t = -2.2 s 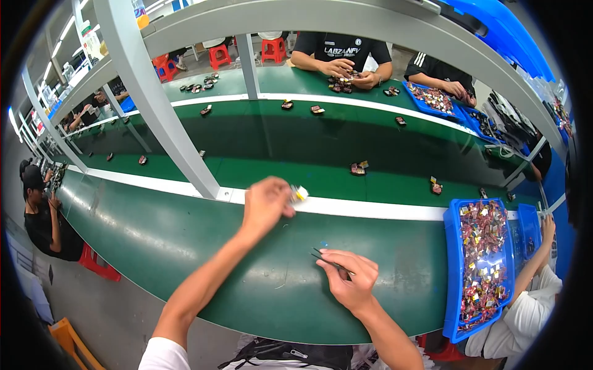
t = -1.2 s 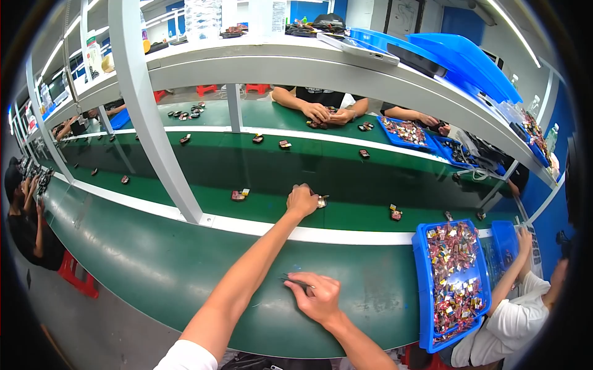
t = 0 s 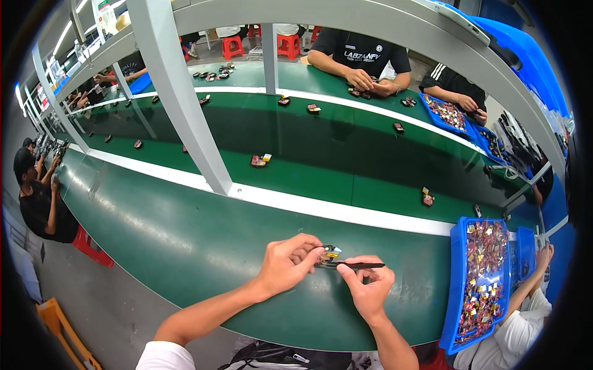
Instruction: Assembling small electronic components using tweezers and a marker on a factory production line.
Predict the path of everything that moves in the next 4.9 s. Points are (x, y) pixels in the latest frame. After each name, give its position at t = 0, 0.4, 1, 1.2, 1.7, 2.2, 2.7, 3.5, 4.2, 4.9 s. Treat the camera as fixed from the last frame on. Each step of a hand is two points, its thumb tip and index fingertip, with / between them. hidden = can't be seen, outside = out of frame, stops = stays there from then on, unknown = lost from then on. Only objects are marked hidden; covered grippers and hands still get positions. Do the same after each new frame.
black tweezers: (356, 265) (356, 262) (356, 262) (356, 263) (361, 271) (357, 274) (356, 276) (351, 278) (349, 287) (340, 274)
small black electronic module with battery: (327, 256) (329, 258) (330, 259) (329, 259) (331, 261) (330, 262) (329, 263) (328, 263) (325, 266) (279, 160)
left hand: (321, 250)/(319, 246) (322, 254)/(322, 249) (320, 256)/(322, 250) (320, 255)/(322, 250) (323, 254)/(329, 252) (322, 256)/(328, 252) (322, 257)/(328, 252) (321, 257)/(327, 251) (323, 262)/(325, 254) (281, 159)/(273, 154)
right hand: (343, 265)/(348, 262) (344, 265)/(348, 260) (343, 265)/(348, 260) (343, 266)/(347, 261) (344, 270)/(351, 267) (340, 272)/(347, 271) (339, 273)/(346, 272) (337, 276)/(344, 275) (332, 277)/(332, 280) (332, 267)/(336, 267)

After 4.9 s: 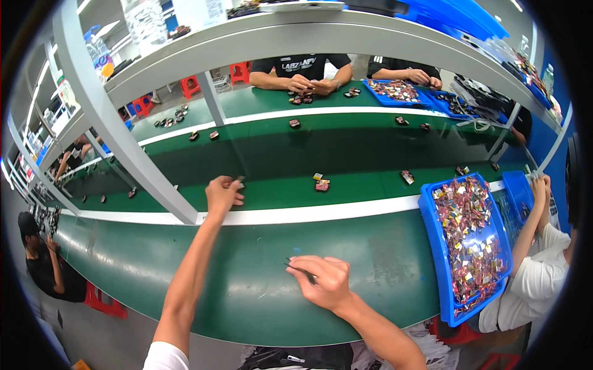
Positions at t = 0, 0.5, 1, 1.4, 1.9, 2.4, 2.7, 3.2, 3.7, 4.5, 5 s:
black tweezers: (302, 271) (302, 271) (304, 270) (310, 264) (318, 257) (318, 259) (317, 260) (318, 255) (318, 256) (317, 268) (316, 268)
small black electronic module with battery: (237, 183) (216, 187) stops
small black electronic module with battery: (322, 183) (317, 184) (304, 197) (266, 251) (274, 253) (276, 254) (277, 254) (282, 254) stops
left hand: (237, 182)/(231, 179) (307, 184)/(299, 192) (299, 197)/(292, 203) (268, 248)/(268, 248) (281, 253)/(283, 249) (283, 256)/(286, 250) stops
right hand: (294, 266)/(295, 265) (292, 267)/(294, 266) (294, 266)/(297, 265) (296, 269)/(300, 263) (306, 262)/(311, 257) (307, 264)/(313, 259) (306, 263)/(310, 258) (307, 259)/(311, 254) (307, 260)/(310, 255) (303, 268)/(307, 265) (302, 268)/(307, 264)

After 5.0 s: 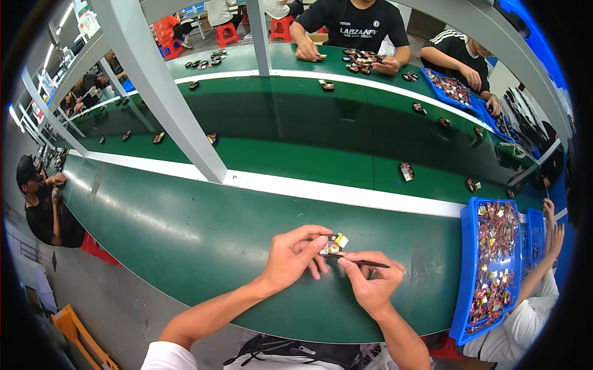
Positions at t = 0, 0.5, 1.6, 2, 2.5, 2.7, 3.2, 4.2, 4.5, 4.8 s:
black tweezers: (359, 261) (361, 258) (353, 276) (347, 276) (355, 258) (351, 262) (347, 262) (358, 246) (357, 251) (355, 252)
small black electronic module with battery: (334, 246) (331, 246) (330, 250) (329, 253) (282, 150) (258, 152) stops
small black electronic module with battery: (406, 171) (406, 171) (406, 171) (406, 171) (406, 171) (406, 171) (378, 171) (331, 247) (327, 245) (327, 244)
left hand: (323, 240)/(330, 232) (322, 239)/(330, 233) (328, 247)/(332, 237) (325, 247)/(327, 238) (273, 143)/(267, 140) (303, 137)/(304, 136) (360, 155)/(359, 150) (316, 229)/(313, 226) (322, 236)/(319, 230) (322, 237)/(319, 230)
right hand: (343, 258)/(350, 255) (345, 256)/(352, 252) (340, 265)/(339, 266) (335, 266)/(334, 269) (342, 252)/(351, 251) (341, 254)/(349, 255) (337, 257)/(343, 255) (345, 250)/(352, 244) stops

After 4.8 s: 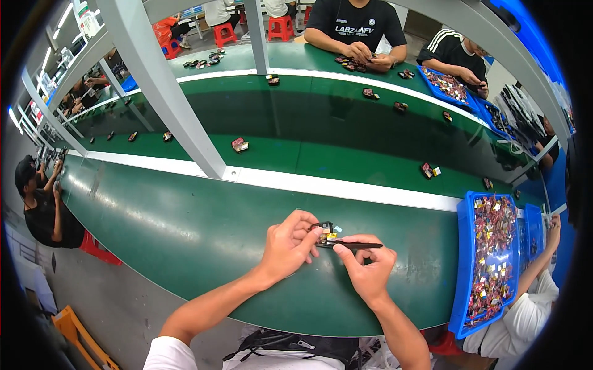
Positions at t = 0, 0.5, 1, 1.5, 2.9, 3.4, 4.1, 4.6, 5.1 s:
black tweezers: (353, 245) (360, 240) (364, 243) (363, 250) (356, 260) (351, 266) (346, 249) (345, 250) (350, 244)
small black electronic module with battery: (325, 234) (330, 235) (332, 239) (332, 239) (330, 241) (328, 244) (294, 151) (272, 145) (272, 145)
small black electronic module with battery: (430, 171) (430, 171) (430, 171) (430, 171) (430, 171) (430, 171) (430, 171) (393, 164) (394, 185)
left hand: (320, 231)/(317, 223) (324, 236)/(323, 226) (324, 234)/(326, 228) (325, 236)/(327, 228) (324, 238)/(327, 229) (324, 241)/(324, 232) (290, 149)/(286, 147) (363, 145)/(358, 140) (349, 165)/(344, 168)
right hand: (341, 244)/(347, 239) (348, 242)/(350, 237) (348, 245)/(352, 241) (344, 249)/(351, 247) (338, 256)/(343, 255) (334, 256)/(334, 257) (336, 245)/(342, 243) (334, 246)/(340, 245) (337, 246)/(344, 241)

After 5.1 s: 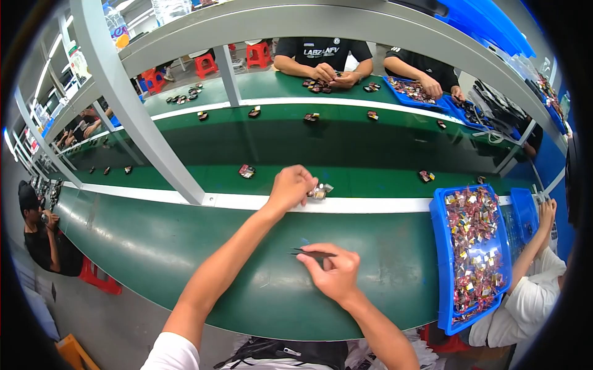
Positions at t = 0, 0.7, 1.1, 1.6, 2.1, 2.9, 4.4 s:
black tweezers: (315, 253) (332, 245) (332, 247) (330, 245) (331, 246) (333, 256) (326, 262)
small black electronic module with battery: (319, 191) (285, 240) (288, 242) (292, 243) (296, 244) (298, 241) (303, 248)
left hand: (314, 182)/(310, 185) (293, 235)/(292, 236) (295, 239)/(294, 235) stops
right hand: (303, 256)/(309, 250) (319, 248)/(324, 242) (317, 251)/(323, 246) (320, 246)/(324, 242) (319, 250)/(323, 245) (316, 254)/(323, 252) (311, 259)/(315, 256)

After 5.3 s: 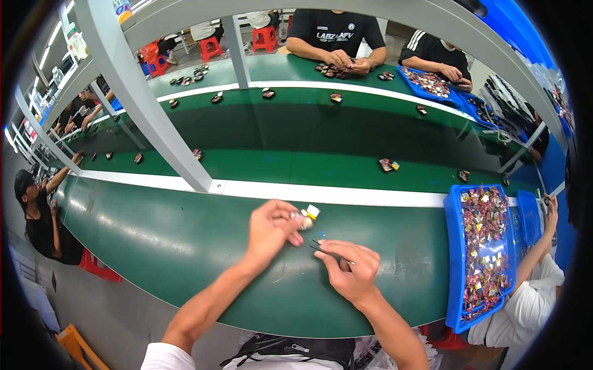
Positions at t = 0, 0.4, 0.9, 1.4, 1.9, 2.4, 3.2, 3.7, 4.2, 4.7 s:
black tweezers: (333, 254) (324, 255) (324, 260) (322, 261) (346, 245) (346, 246) (349, 242) (348, 243) (353, 239) (353, 245)
small black electronic module with battery: (305, 218) (243, 158) stops
small black electronic module with battery: (388, 166) (388, 166) (382, 165) (368, 191) (300, 229) (302, 234) (302, 234) (305, 237) (307, 232) (312, 233)
left hand: (299, 216)/(296, 212) (255, 140)/(245, 140) (369, 152)/(363, 150) (340, 178)/(336, 182) (300, 220)/(297, 222) (307, 229)/(304, 229) (308, 231)/(306, 230) (309, 232)/(307, 231) (308, 233)/(314, 225) (309, 235)/(319, 225)
right hand: (321, 250)/(324, 249) (316, 251)/(320, 250) (313, 254)/(318, 253) (310, 258)/(316, 255) (330, 247)/(335, 244) (332, 246)/(338, 242) (334, 246)/(340, 241) (333, 248)/(339, 244) (339, 241)/(346, 237) (338, 247)/(345, 243)

